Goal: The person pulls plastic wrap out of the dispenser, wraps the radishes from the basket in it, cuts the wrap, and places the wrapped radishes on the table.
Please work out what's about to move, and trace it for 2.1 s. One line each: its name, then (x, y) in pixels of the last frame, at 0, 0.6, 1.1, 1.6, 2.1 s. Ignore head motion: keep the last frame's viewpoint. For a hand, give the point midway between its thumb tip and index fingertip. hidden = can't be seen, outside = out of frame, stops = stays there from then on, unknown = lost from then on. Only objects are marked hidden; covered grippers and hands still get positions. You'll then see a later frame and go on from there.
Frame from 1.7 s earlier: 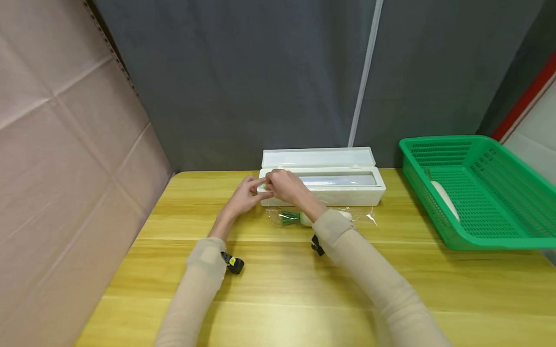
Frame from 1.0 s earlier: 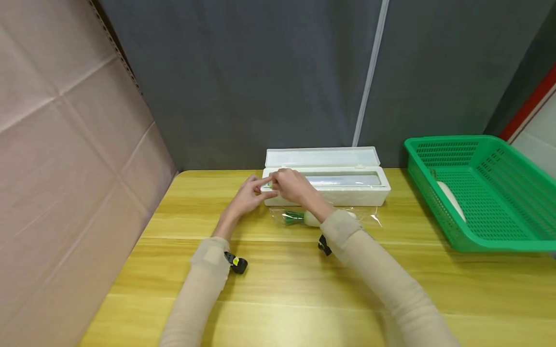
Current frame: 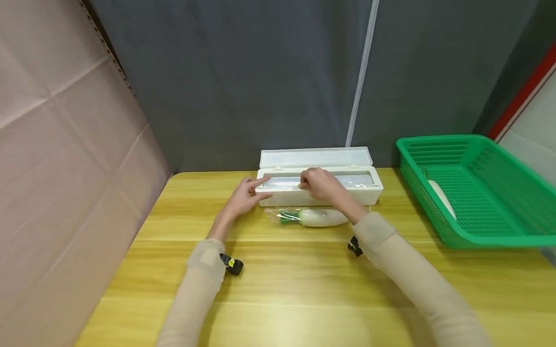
small green slide cutter: (301, 186) (315, 186) (337, 186) (350, 184) (368, 183)
right hand: (302, 187) (317, 188) (339, 186) (353, 186) (372, 185)

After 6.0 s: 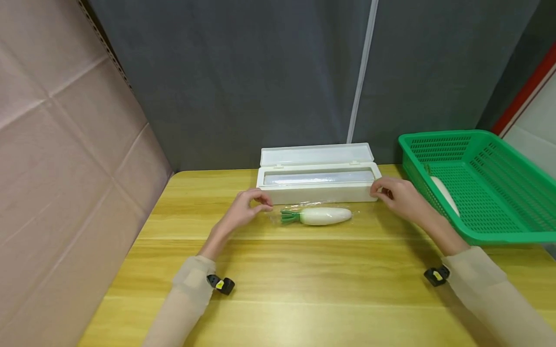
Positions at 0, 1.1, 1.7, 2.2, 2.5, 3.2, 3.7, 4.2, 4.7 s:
white radish in plastic wrap: (318, 216) (317, 215) (317, 215) (317, 215) (317, 215) (318, 216) (320, 206) (320, 199) (320, 196)
left hand: (271, 209) (273, 225) (276, 225) (276, 216) (280, 215) (279, 221) (278, 213) (276, 208) (275, 200)
right hand: (375, 195) (368, 218) (365, 220) (369, 211) (360, 213) (361, 212) (369, 198) (374, 190) (374, 187)

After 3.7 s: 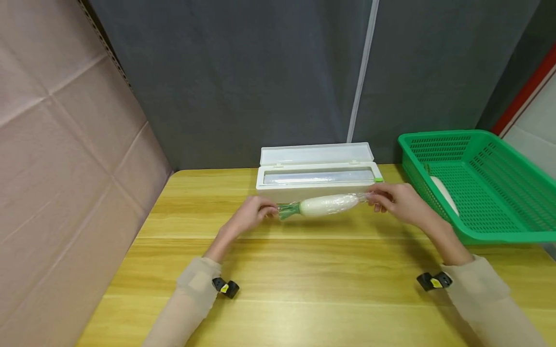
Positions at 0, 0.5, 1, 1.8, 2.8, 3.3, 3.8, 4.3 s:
white radish in plastic wrap: (320, 205) (320, 199) (320, 195) (321, 193) (321, 192) (320, 184) (310, 181) (300, 181)
left hand: (278, 212) (276, 207) (275, 199) (274, 193) (277, 182) (273, 175) (306, 188) (297, 180)
right hand: (368, 198) (374, 190) (374, 186) (373, 187) (346, 199) (345, 193) (333, 192) (323, 194)

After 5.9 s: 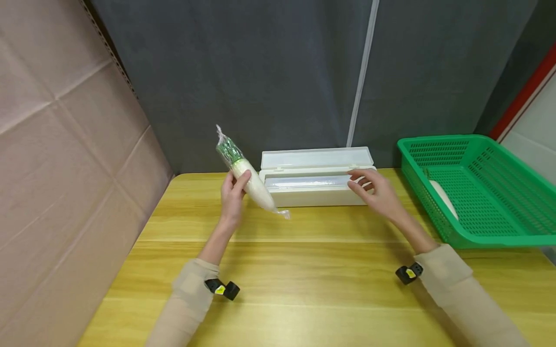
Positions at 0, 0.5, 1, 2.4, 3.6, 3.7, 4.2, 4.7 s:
white radish in plastic wrap: (248, 177) (236, 183) (220, 190) (190, 196) (186, 200) stops
left hand: (246, 169) (235, 174) (221, 182) (189, 196) (184, 195) (182, 194) (189, 188) (224, 186)
right hand: (350, 179) (362, 177) (373, 179) (372, 183) stops

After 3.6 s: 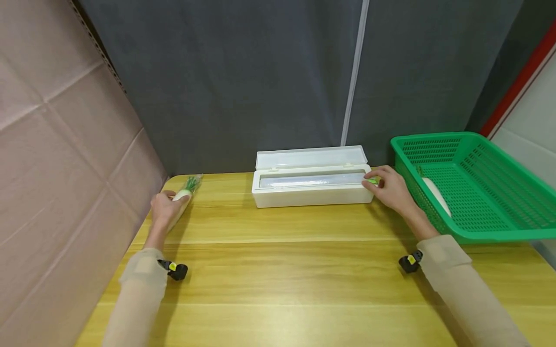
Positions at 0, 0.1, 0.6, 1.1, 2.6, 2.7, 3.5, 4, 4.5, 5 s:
clear plastic wrap sheet: hidden hidden (312, 181) (312, 181) (314, 181) (314, 181) (314, 180) (314, 177) (314, 172) (314, 167)
left hand: (178, 196) (176, 196) (183, 190) (218, 187) (271, 190) (271, 190) (269, 185) (268, 179) (266, 170) (262, 161)
right hand: (366, 181) (366, 181) (362, 181) (364, 182) (363, 183) (363, 182) (364, 179) (363, 170) (365, 162) (367, 153)

